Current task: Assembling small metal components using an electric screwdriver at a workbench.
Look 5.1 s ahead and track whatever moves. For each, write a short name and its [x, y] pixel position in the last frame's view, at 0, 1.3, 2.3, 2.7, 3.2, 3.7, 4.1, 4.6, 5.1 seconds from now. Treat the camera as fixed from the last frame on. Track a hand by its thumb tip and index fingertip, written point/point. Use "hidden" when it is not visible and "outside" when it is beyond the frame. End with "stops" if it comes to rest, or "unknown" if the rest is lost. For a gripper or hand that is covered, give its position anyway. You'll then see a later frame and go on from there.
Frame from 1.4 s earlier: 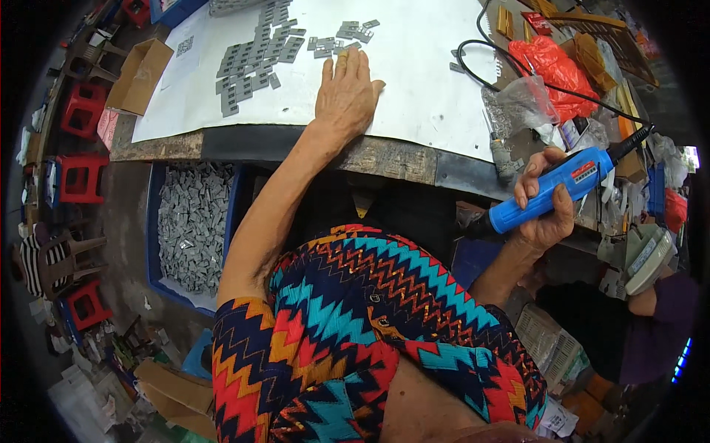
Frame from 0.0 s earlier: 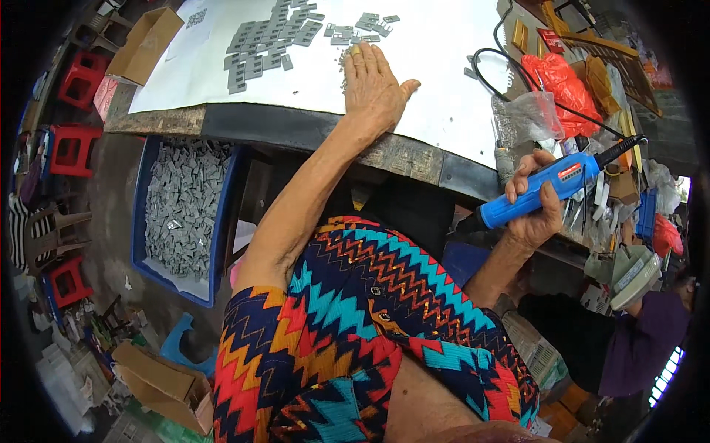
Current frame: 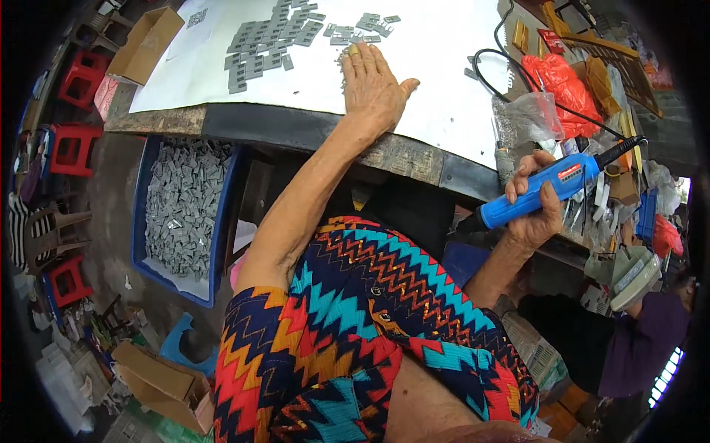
blue electric screwdriver: [539, 190] [523, 129] [472, 60] [477, 65] [476, 67] [495, 88] [486, 86] [471, 80] [478, 59]
pile of tiny screws: [341, 66] [331, 57] [335, 62] [341, 73] [336, 85] stops
small bunch of gray plates: [361, 29] [361, 29] [361, 29] [361, 29] [361, 29] [376, 33] [362, 29] stops
left hand: [417, 80]/[374, 47] [365, 112]/[382, 87] [352, 108]/[347, 95] [384, 127]/[387, 88] [335, 60]/[331, 39] [353, 56]/[348, 43] [327, 48]/[330, 37] [323, 76]/[328, 61] [327, 92]/[336, 69]
right hand: [545, 189]/[539, 150] [532, 126]/[524, 80] [448, 48]/[464, 25] [456, 54]/[472, 35] [450, 59]/[461, 34] [466, 77]/[480, 53] [458, 82]/[470, 50] [428, 87]/[439, 53] [458, 57]/[460, 37]

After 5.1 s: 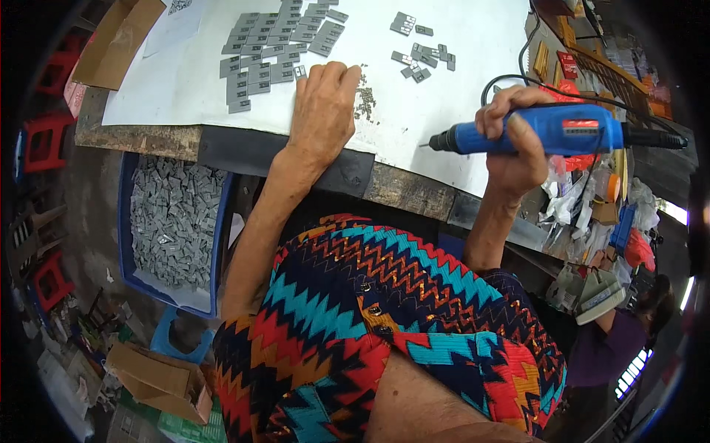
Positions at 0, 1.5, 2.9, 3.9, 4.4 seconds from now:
blue electric screwdriver: [535, 131] [438, 20] [435, 24] [443, 28] [444, 28]
left hand: [344, 97]/[358, 72] [345, 97]/[348, 84] [357, 77]/[349, 61] [361, 74]/[355, 67] [362, 73]/[355, 68]
right hand: [516, 121]/[523, 98] outside outside outside outside

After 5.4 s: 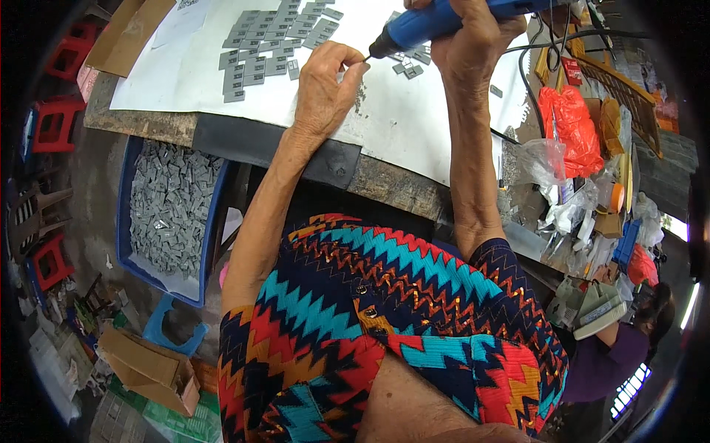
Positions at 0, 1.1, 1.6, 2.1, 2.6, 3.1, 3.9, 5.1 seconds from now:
blue electric screwdriver: [453, 13] [483, 8] [482, 8] [465, 12] [387, 2] [349, 18] [347, 18] [360, 1]
small gray plate: [293, 70] [293, 70] [291, 67] [309, 75] [321, 79] stops
left hand: [363, 66]/[359, 63] [280, 74]/[281, 67] [299, 77]/[283, 75] [304, 83]/[297, 74] [313, 81]/[310, 74] [315, 81]/[313, 73] [316, 81]/[314, 70] [321, 82]/[312, 76]
right hand: outside outside outside outside outside outside outside [300, 11]/outside

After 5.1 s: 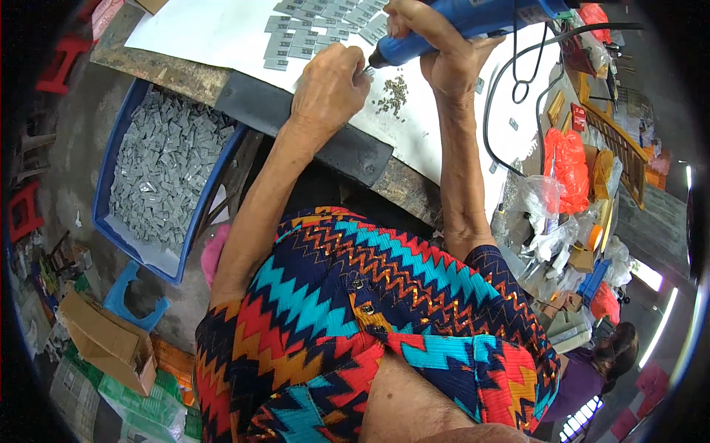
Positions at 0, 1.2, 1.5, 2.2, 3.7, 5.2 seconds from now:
blue electric screwdriver: [460, 19] [493, 38] [484, 36] [513, 42] [528, 45] [520, 41]
small gray plate: [367, 72] [351, 76] [345, 73] hidden [339, 74] [339, 74]
left hand: [363, 74]/[357, 65] [348, 76]/[340, 72] [339, 77]/[332, 70] [378, 78]/[378, 58] [322, 55]/[324, 39] [339, 58]/[337, 48]
right hand: [402, 3]/outside [471, 5]/outside [460, 3]/outside [506, 11]/[505, 2] [519, 17]/[519, 6] [504, 11]/outside

